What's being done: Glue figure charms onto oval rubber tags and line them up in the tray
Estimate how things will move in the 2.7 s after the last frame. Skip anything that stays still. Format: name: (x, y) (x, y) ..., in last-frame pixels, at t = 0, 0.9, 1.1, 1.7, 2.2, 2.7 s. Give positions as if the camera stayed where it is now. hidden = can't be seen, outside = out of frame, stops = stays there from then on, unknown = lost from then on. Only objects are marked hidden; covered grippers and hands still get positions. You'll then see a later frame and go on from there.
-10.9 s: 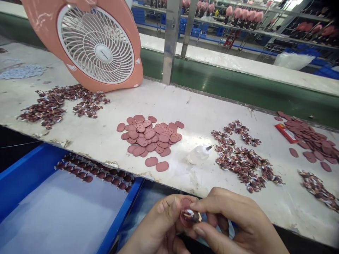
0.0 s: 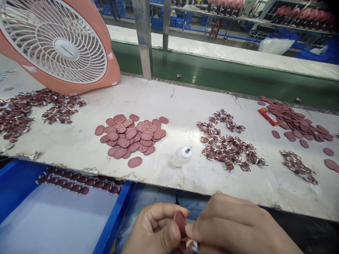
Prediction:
maroon oval rubber tag: hidden hidden hidden (176, 210) (169, 206) (167, 208)
small brown figure charm: (190, 245) hidden hidden (183, 222) (175, 211) (171, 210)

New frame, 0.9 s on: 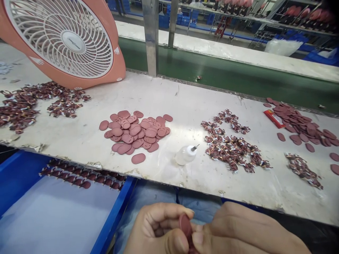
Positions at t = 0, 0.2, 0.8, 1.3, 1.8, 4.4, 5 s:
maroon oval rubber tag: hidden hidden (179, 208) (173, 203) (171, 205) hidden (226, 195)
small brown figure charm: hidden hidden (187, 220) (179, 208) (175, 207) (239, 177) (242, 176)

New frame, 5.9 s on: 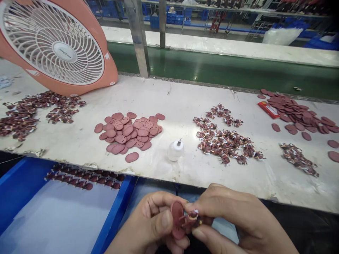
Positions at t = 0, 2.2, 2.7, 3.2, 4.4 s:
maroon oval rubber tag: (178, 219) hidden hidden (171, 203) (167, 198)
small brown figure charm: (192, 218) hidden hidden (178, 217) (171, 200)

